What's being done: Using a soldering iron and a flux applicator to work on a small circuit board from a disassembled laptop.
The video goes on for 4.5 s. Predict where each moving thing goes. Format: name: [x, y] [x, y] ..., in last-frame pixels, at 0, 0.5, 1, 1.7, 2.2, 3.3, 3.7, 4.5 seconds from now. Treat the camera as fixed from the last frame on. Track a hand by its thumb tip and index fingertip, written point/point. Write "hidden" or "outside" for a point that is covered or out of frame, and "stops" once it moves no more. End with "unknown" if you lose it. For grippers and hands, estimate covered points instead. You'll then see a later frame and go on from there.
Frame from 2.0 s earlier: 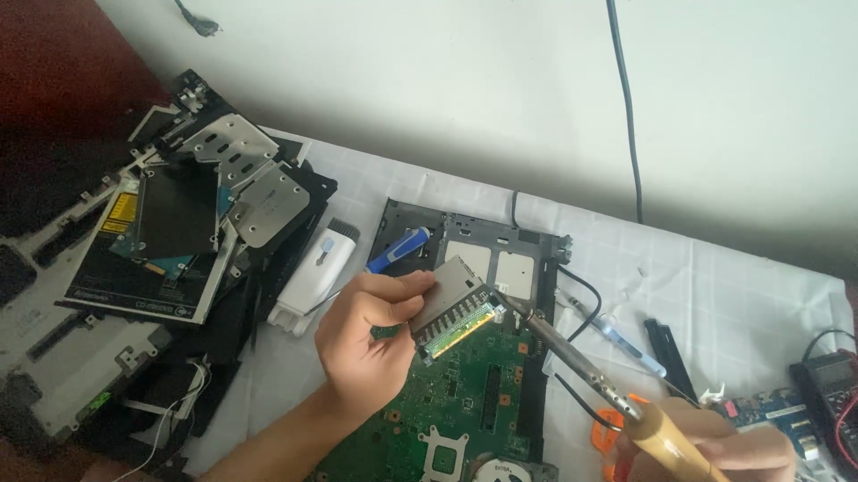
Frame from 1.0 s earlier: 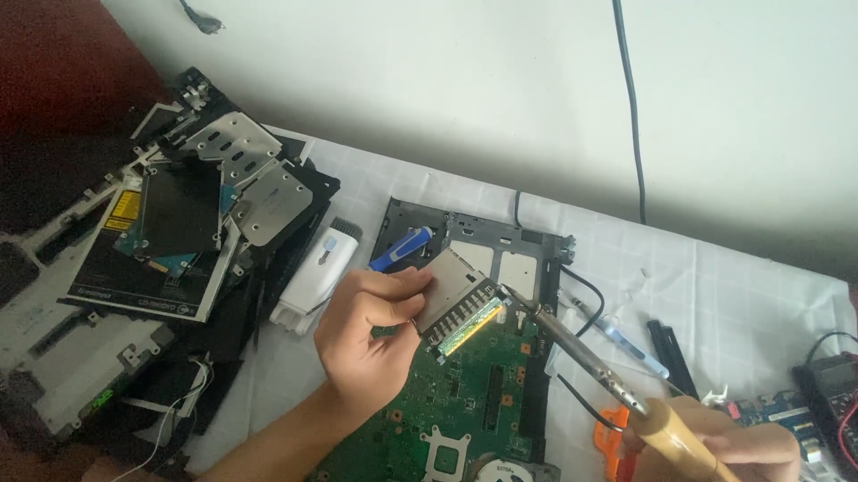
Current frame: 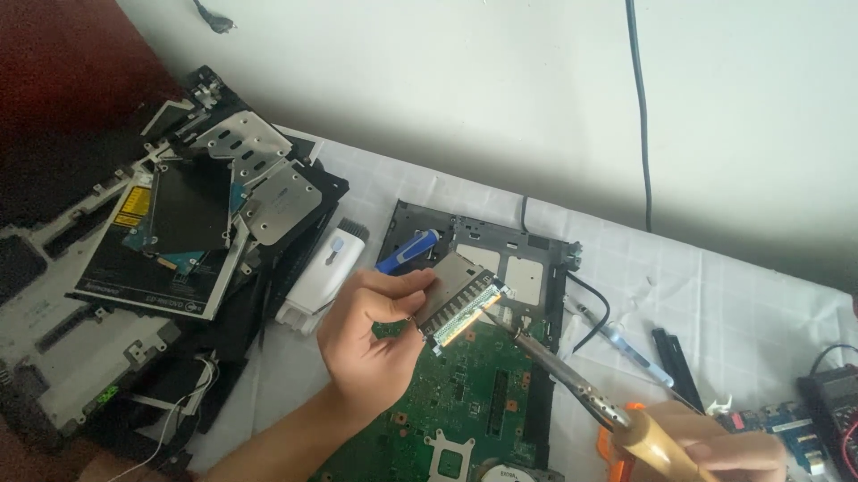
left hand: [430, 299]/[413, 312] [439, 304]/[414, 313] stops

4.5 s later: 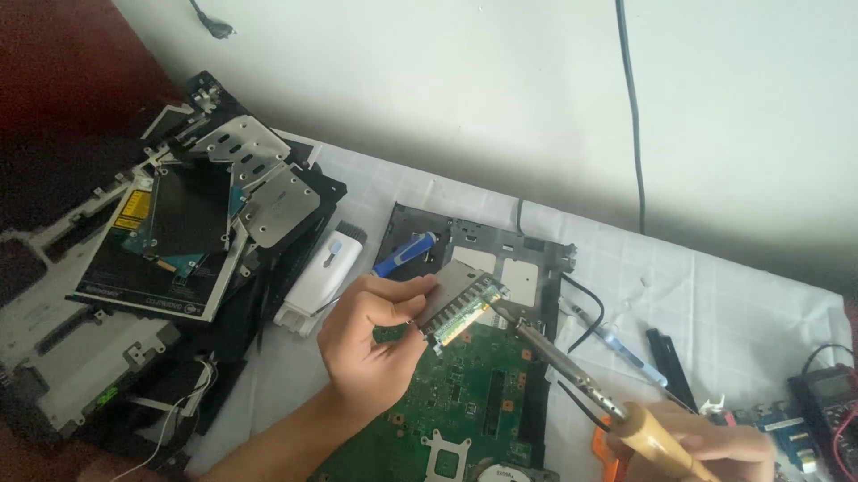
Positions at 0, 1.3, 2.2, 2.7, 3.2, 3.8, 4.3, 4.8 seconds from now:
small green circuit board with metal card cage: [457, 303] [397, 255] [343, 248] [436, 272] [457, 283] [455, 277] [400, 247] [409, 249]
soldering iron with wooden handle: [618, 414] [620, 381] [611, 360] [623, 354] [611, 383] [616, 370] [626, 355] [743, 291]
left hand: [434, 306]/[412, 318] [394, 278]/[370, 266] [356, 268]/[320, 242] [431, 288]/[414, 280] [439, 295]/[426, 290] [439, 297]/[424, 289] [404, 279]/[371, 280] [410, 279]/[383, 260]
right hand: [676, 479]/[688, 443] [695, 452]/[686, 423] [692, 422]/[679, 400] [704, 418]/[687, 395] [691, 432]/[680, 422] [696, 427]/[685, 412] [704, 419]/[696, 399] [806, 371]/[787, 348]

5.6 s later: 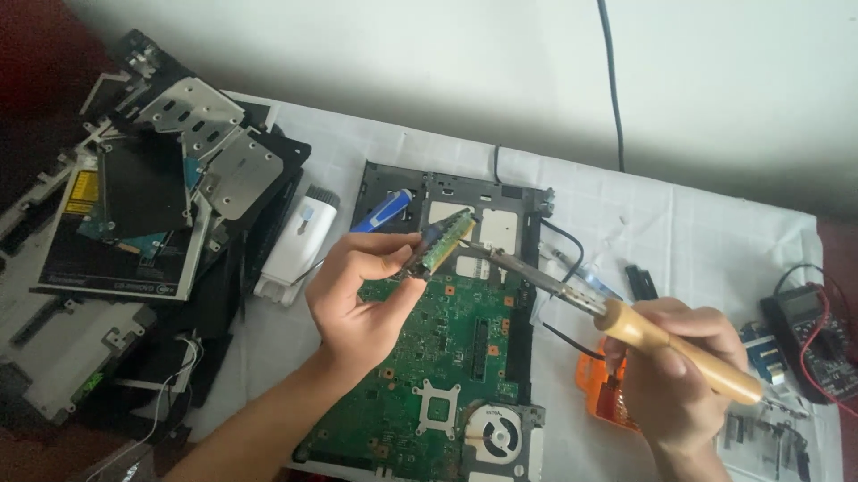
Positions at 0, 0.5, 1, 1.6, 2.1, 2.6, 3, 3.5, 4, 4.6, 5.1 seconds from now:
soldering iron with wooden handle: [599, 311] [596, 322] [595, 321] [589, 321] [592, 319] [586, 318] [584, 315] [578, 321] [571, 324] [566, 329] [584, 328]
right hand: [661, 353]/[656, 330] [660, 366]/[656, 339] [657, 365]/[654, 336] [651, 365]/[646, 333] [652, 362]/[645, 332] [648, 362]/[640, 332] [639, 358]/[635, 332] [636, 365]/[630, 336] [629, 368]/[622, 341] [625, 373]/[617, 344] [643, 373]/[636, 345]

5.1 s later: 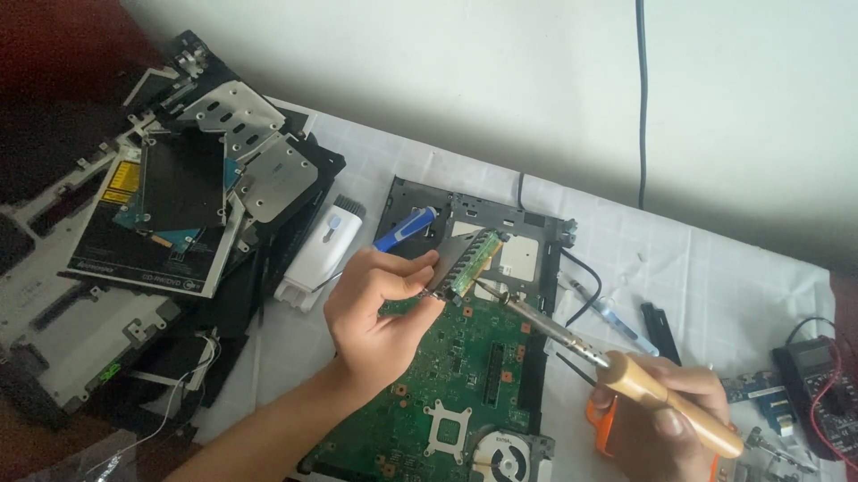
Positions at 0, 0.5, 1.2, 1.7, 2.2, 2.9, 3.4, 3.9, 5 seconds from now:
soldering iron with wooden handle: [602, 363] [594, 361] [590, 370] [598, 366] [609, 355] [609, 351] [612, 346] [605, 353] [599, 356]

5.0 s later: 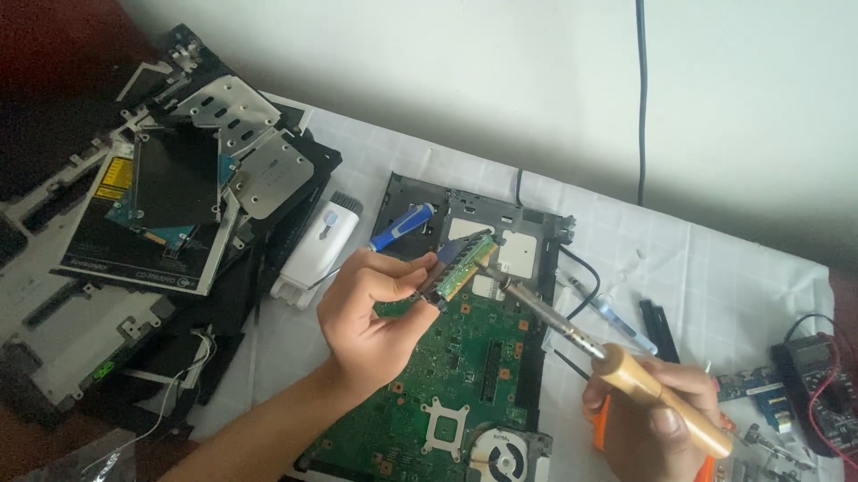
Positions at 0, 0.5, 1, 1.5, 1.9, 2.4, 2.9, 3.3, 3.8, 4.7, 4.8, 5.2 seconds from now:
small green circuit board with metal card cage: [460, 265] [460, 264] [460, 264] [462, 262] [464, 264] [462, 264] [462, 265] [462, 280] [461, 286] [458, 279] [455, 274] [453, 271]
soldering iron with wooden handle: [598, 353] [598, 355] [595, 357] [589, 363] [598, 358] [588, 368] [589, 371] [620, 385] [617, 384] [612, 364] [607, 356] [600, 350]
right hand: [659, 411]/[650, 376] [657, 409]/[644, 374] [657, 413]/[647, 378] [651, 415]/[636, 381] [657, 414]/[647, 378] [651, 421]/[643, 384] [651, 425]/[641, 390] [688, 426]/[663, 398] [683, 427]/[667, 394] [675, 416]/[659, 381] [665, 412]/[656, 374] [662, 407]/[652, 374]

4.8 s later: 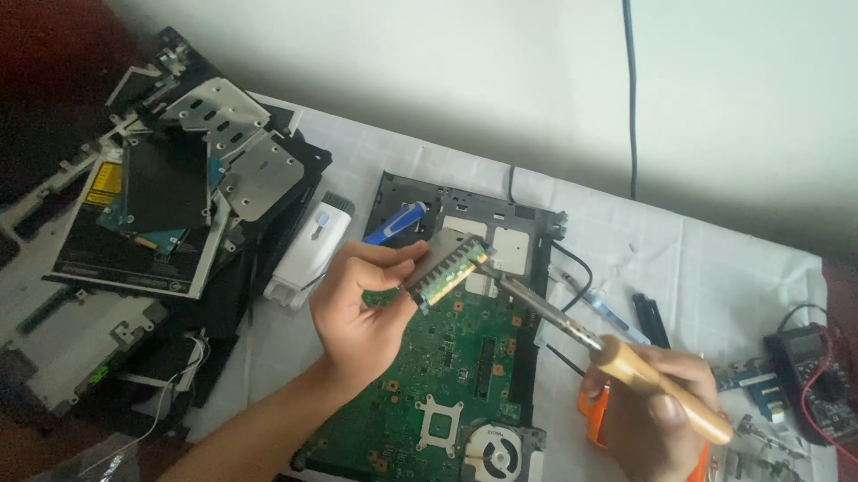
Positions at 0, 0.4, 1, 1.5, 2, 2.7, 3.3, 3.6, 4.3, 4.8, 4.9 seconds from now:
small green circuit board with metal card cage: [445, 268] [443, 265] [305, 210] [404, 229] [457, 260] stops
soldering iron with wooden handle: [598, 347] [591, 341] [600, 332] [604, 329] [615, 348] [601, 352] [597, 345] [593, 345] [592, 342] stops
left hand: [429, 274]/[400, 286] [430, 275]/[399, 283] [318, 231]/[296, 228] [404, 254]/[369, 258] [443, 268]/[420, 275] [440, 268]/[420, 273] [438, 271]/[423, 270] [436, 270]/[422, 272] [435, 273]/[420, 271] [440, 274]/[419, 275] [442, 274]/[418, 277]
right hand: [655, 401]/[646, 363] [652, 396]/[643, 364] [665, 387]/[653, 352] [678, 387]/[659, 352] [690, 389]/[674, 372] [677, 385]/[657, 370] [671, 383]/[654, 367] [666, 388]/[650, 370] [662, 392]/[648, 367] [654, 392]/[639, 365] [652, 393]/[640, 365]

